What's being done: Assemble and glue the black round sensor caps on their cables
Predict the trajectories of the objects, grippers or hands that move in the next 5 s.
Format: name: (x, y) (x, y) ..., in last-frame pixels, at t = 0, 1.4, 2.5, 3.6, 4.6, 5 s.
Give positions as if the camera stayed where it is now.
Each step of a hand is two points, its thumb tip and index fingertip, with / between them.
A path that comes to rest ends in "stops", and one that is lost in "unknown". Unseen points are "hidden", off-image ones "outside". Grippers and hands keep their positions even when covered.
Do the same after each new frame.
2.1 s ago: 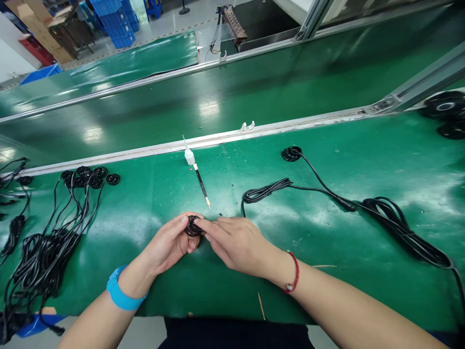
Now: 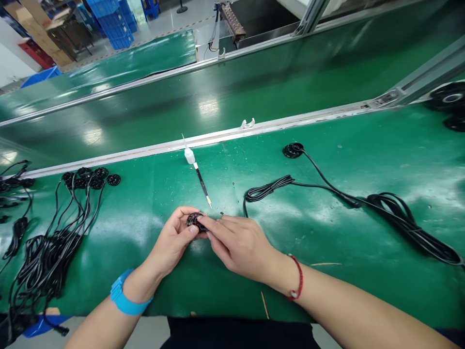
left hand: (200, 225)/(199, 213) (202, 227)/(201, 208) (205, 230)/(204, 210) (208, 236)/(208, 215) (209, 236)/(209, 211) (211, 236)/(209, 210)
right hand: (211, 232)/(199, 219) (209, 230)/(213, 235) (212, 230)/(214, 235) (212, 227)/(220, 237) (213, 231)/(209, 234) (212, 229)/(210, 236)

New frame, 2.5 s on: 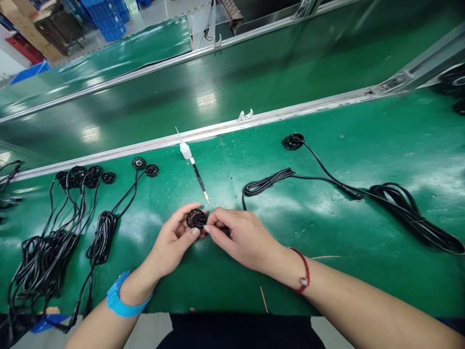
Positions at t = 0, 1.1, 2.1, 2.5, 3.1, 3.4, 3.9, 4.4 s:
right hand: (209, 226)/(211, 232) (210, 224)/(217, 233) (210, 228)/(206, 230) (209, 226)/(208, 232) (214, 227)/(214, 227) (212, 232)/(208, 222) (215, 221)/(210, 228) (215, 222)/(214, 232)

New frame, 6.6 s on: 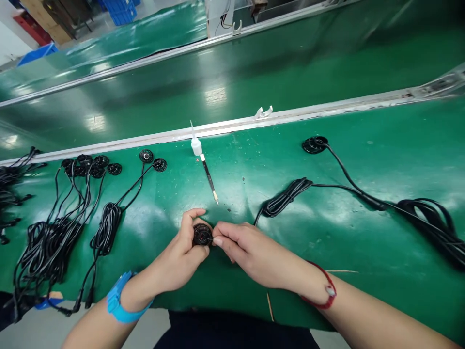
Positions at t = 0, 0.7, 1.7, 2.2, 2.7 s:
black round sensor cap with cable: (202, 235) (201, 236) (194, 226) (185, 221) (187, 223)
right hand: (216, 237)/(226, 252) (215, 242)/(225, 258) (326, 286)/(284, 260) unknown

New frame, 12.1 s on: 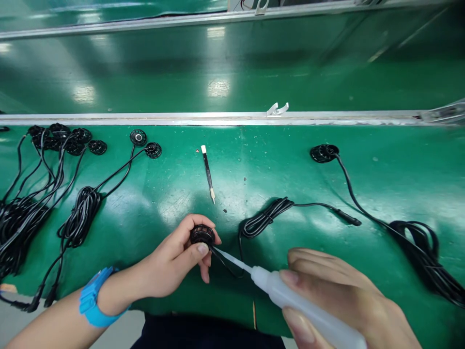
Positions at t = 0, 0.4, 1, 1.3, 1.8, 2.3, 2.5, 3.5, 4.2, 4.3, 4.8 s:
black round sensor cap with cable: (202, 236) (198, 231) (187, 223) (182, 216) (193, 243) (193, 244) (189, 244) (192, 226) (185, 226) (185, 230) (187, 232)
small white glue bottle: hidden hidden (191, 140) (181, 147) stops
thin black tool with pale tips: (209, 174) (209, 174) (209, 174) (209, 174) (209, 174) (209, 174) (209, 174) (209, 174) (209, 174) (207, 174) (223, 188)
left hand: (207, 242)/(214, 233) (205, 233)/(209, 227) (195, 218)/(197, 215) (190, 213)/(192, 210) (198, 247)/(204, 240) (201, 254)/(203, 245) (206, 251)/(202, 245) (202, 236)/(202, 212) (191, 243)/(196, 218) (191, 249)/(198, 224) (187, 250)/(198, 228)

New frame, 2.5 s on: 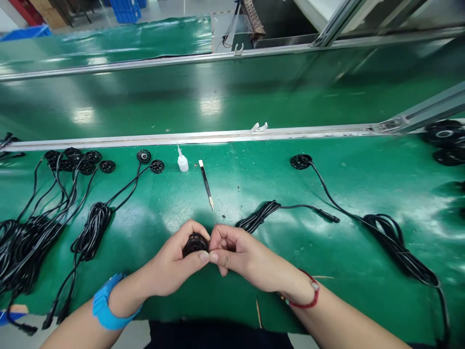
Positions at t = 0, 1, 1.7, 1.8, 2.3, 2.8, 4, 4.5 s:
black round sensor cap with cable: (195, 245) (197, 230) (191, 231) (191, 235) (193, 237) (195, 238) (197, 239) (195, 234)
thin black tool with pale tips: (206, 184) (206, 184) (206, 184) (206, 185) (221, 197) (220, 193) (228, 207) (256, 218)
left hand: (211, 250)/(207, 247) (206, 238)/(204, 218) (197, 246)/(200, 224) (197, 251)/(202, 229) (193, 253)/(202, 232) (197, 254)/(205, 233) (195, 254)/(206, 235) (195, 248)/(204, 232)
right hand: (203, 254)/(215, 255) (208, 236)/(215, 245) (215, 212)/(217, 216) (212, 205)/(212, 198) (225, 206)/(209, 199) (230, 219)/(218, 197) (225, 207)/(220, 210) (239, 222)/(231, 220)

